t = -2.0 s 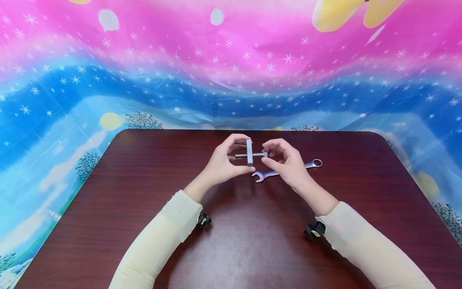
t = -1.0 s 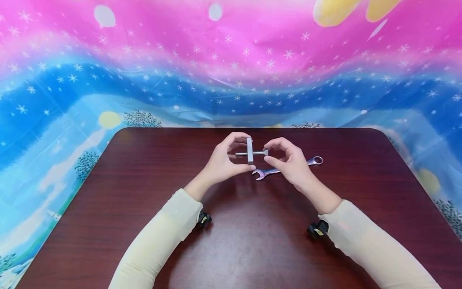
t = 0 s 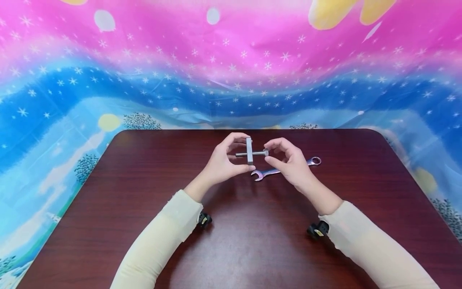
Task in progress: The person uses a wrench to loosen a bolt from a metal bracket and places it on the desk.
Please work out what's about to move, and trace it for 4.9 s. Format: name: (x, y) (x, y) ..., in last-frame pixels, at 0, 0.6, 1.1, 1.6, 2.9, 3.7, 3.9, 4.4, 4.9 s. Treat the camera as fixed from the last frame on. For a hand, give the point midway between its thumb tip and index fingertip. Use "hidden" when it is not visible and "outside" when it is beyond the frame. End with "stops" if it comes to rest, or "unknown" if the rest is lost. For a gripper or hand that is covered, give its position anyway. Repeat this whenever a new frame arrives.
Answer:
gray metal bracket: (249, 151) (250, 152) (246, 148) (248, 153) (247, 167) stops
silver hex bolt: (252, 154) (252, 155) (249, 150) (251, 155) (249, 168) stops
left hand: (254, 152) (255, 153) (251, 148) (253, 154) (251, 168) stops
right hand: (268, 151) (267, 148) (266, 148) (266, 149) (262, 165) (265, 167) stops

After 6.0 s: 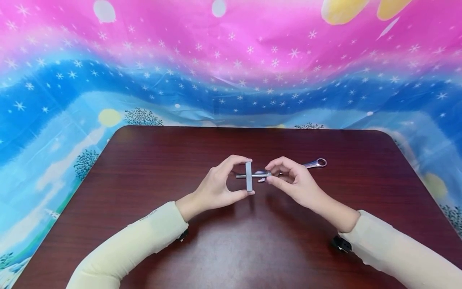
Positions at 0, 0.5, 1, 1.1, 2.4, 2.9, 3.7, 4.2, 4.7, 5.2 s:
gray metal bracket: (249, 177) (250, 175) (246, 182) (247, 184) (249, 176) (248, 167) stops
silver hex bolt: (253, 176) (254, 176) (252, 182) (252, 184) (254, 177) (253, 168) stops
left hand: (254, 177) (255, 177) (252, 183) (252, 186) (255, 179) (254, 169) stops
right hand: (270, 175) (271, 172) (271, 182) (270, 185) (270, 175) (273, 168) (272, 165) (271, 166) (272, 164) (273, 160)

